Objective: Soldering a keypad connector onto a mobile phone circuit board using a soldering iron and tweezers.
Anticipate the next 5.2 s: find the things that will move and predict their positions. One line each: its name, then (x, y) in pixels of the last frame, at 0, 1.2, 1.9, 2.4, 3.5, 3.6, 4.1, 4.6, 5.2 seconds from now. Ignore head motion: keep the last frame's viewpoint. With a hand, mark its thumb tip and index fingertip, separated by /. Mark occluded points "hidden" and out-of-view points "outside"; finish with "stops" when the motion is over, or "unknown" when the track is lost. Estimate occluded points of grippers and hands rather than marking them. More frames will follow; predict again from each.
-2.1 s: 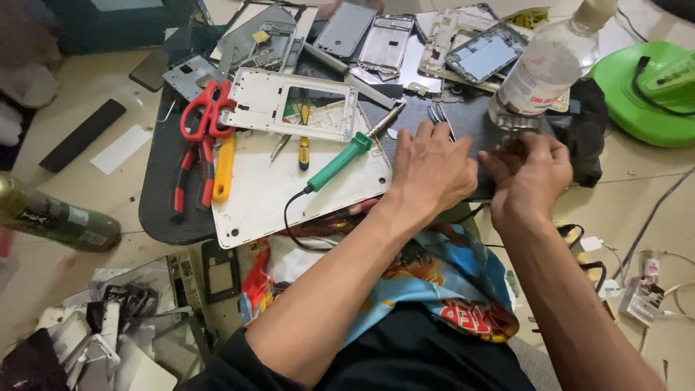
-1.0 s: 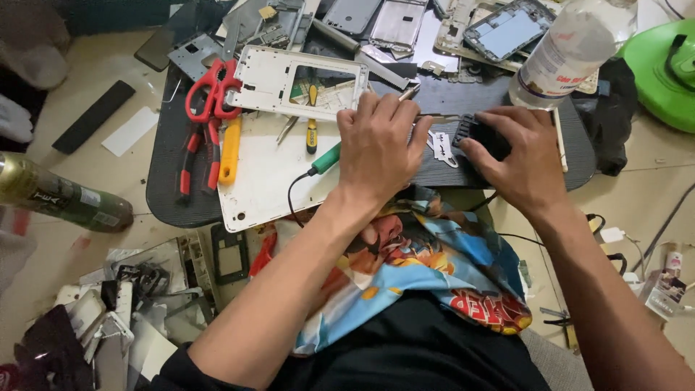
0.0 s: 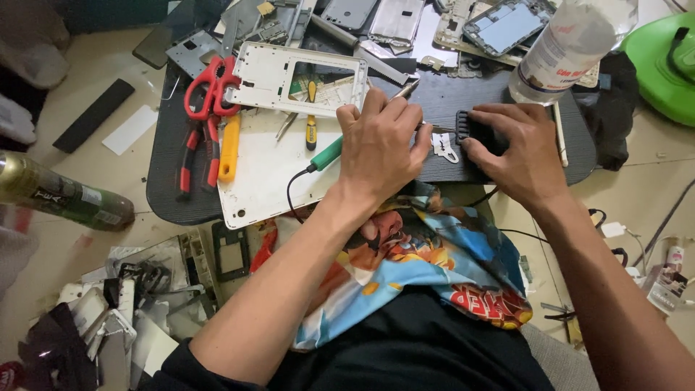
green-handled soldering iron: (328, 154) (328, 154) (365, 126) (369, 134) (375, 141) (375, 141) (375, 140) (368, 138) (369, 135)
metal tweezers: (431, 127) (428, 107) (367, 119) (340, 112) (348, 118) (349, 118) (345, 117) (336, 112) (331, 112)
black keypad grid frame: (474, 128) (473, 128) (461, 120) (447, 108) (445, 112) (445, 112) (445, 112) (451, 106) (457, 109)
left hand: (429, 120)/(416, 122) (424, 95)/(402, 115) (357, 139)/(341, 145) (359, 144)/(338, 161) (365, 149)/(341, 168) (365, 149)/(341, 167) (363, 149)/(340, 169) (361, 146)/(332, 166) (359, 144)/(330, 160)
right hand: (471, 144)/(475, 116) (462, 140)/(470, 112) (468, 113)/(465, 97) (462, 104)/(477, 97) (460, 105)/(475, 101) (460, 105)/(474, 101) (459, 105)/(473, 101) (452, 118)/(459, 115) (453, 122)/(472, 102)

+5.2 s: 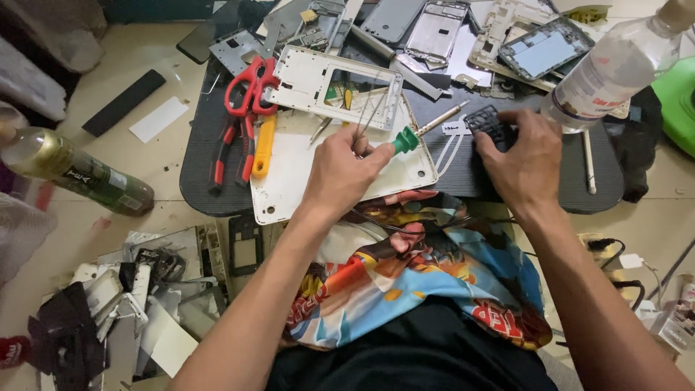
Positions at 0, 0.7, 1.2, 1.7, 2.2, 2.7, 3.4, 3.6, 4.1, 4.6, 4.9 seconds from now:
green-handled soldering iron: (402, 142) (413, 157) (413, 158) (404, 140) (393, 139) stops
metal tweezers: (367, 117) (388, 118) (388, 118) (365, 115) (395, 128) (459, 150) (453, 154) stops
black keypad grid frame: (485, 125) (504, 133) (501, 134) (501, 135) (482, 145) stops
left hand: (391, 150)/(361, 163) (400, 161)/(367, 170) (399, 161)/(367, 169) (390, 147)/(362, 159) (412, 147)/(369, 143) (447, 163)/(440, 160) (446, 161)/(443, 162) (445, 161)/(444, 160) (446, 158)/(444, 159) (445, 164)/(445, 165) (447, 160)/(443, 157)
right hand: (480, 137)/(501, 119) (503, 147)/(524, 120) (501, 147)/(524, 120) (501, 146)/(524, 122) (484, 159)/(506, 128) (485, 163)/(507, 133) (482, 163)/(503, 133) stops

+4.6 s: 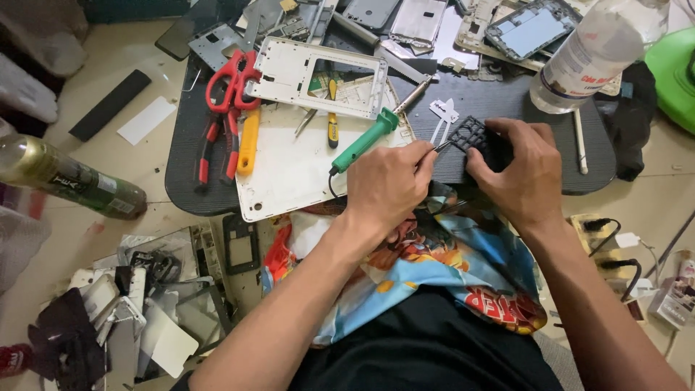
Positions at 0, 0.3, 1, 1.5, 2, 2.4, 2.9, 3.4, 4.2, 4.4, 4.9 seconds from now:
black keypad grid frame: (470, 136) (471, 136) (469, 135) (484, 131) (474, 123) (463, 138) (460, 141) (460, 140) (456, 151) (456, 152) (453, 161)
left hand: (431, 155)/(431, 155) (432, 150)/(429, 147) (431, 151)/(431, 151) (429, 148)/(423, 136) (434, 141)/(423, 141) (441, 127)/(443, 134) (438, 131)/(439, 137) (436, 136)/(441, 136) (442, 139)/(443, 147) (444, 143)/(444, 146) (441, 146)/(447, 147)
right hand: (469, 153)/(488, 122) (468, 152)/(488, 123) (468, 150)/(487, 123) (489, 143)/(498, 119) (473, 132)/(477, 124) (462, 148)/(464, 138) (458, 151)/(457, 141) (460, 150)/(459, 140) (468, 133)/(460, 139) (471, 131)/(463, 139) (463, 138)/(459, 149)

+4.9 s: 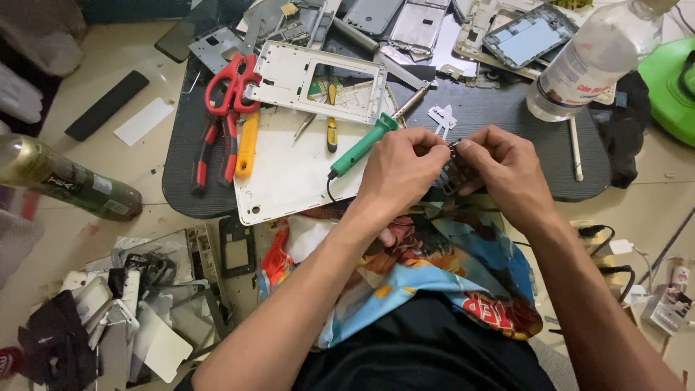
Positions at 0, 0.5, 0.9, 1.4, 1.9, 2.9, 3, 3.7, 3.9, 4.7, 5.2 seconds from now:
green-handled soldering iron: (374, 134) (374, 134) (374, 134) (374, 134) (374, 134) (374, 134) (374, 134) (388, 123) (391, 122) (404, 146) (406, 151)
black keypad grid frame: (454, 166) (451, 173) (447, 179) (446, 179) (447, 179) (457, 146) (460, 142) (462, 137) (483, 118) (493, 116) (496, 118)
left hand: (443, 152)/(449, 153) (440, 154)/(447, 155) (442, 157)/(450, 156) (441, 155)/(450, 152) (440, 156)/(450, 154) (442, 137)/(439, 137) (444, 137)/(438, 138) (396, 129)/(380, 114) (396, 134)/(379, 118) (405, 156)/(406, 154) (404, 163)/(407, 160)
right hand: (464, 144)/(460, 154) (462, 148)/(460, 158) (461, 149)/(453, 151) (460, 145)/(453, 152) (460, 146)/(453, 151) (468, 143)/(461, 149) (472, 140)/(467, 147) (479, 128)/(470, 132) (500, 113)/(502, 110) (511, 110)/(505, 112) (513, 109)/(506, 111)

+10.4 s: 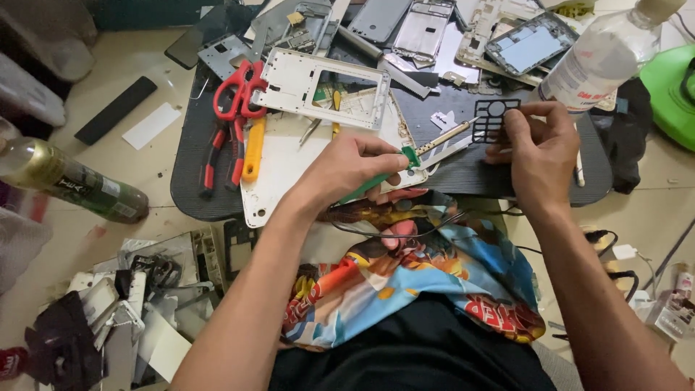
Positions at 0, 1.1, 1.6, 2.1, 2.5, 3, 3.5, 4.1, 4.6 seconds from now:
green-handled soldering iron: (406, 157) (403, 154) (403, 153) (402, 151) (402, 151) (402, 152) (402, 152) (404, 154) (375, 122)
black keypad grid frame: (494, 121) (486, 121) (489, 118) (489, 117) (489, 117) (488, 118) (487, 119) (496, 114) (482, 113)
left hand: (403, 168)/(403, 175) (401, 163)/(402, 169) (401, 159)/(403, 166) (400, 159)/(403, 164) (400, 158)/(403, 166) (401, 158)/(402, 167) (400, 159)/(401, 168) (401, 162)/(404, 168) (371, 121)/(355, 118)
right hand: (511, 115)/(519, 114) (498, 121)/(502, 123) (502, 119)/(510, 122) (501, 118)/(510, 122) (501, 117)/(510, 121) (499, 119)/(506, 122) (498, 122)/(504, 121) (510, 114)/(519, 119) (499, 111)/(506, 109)

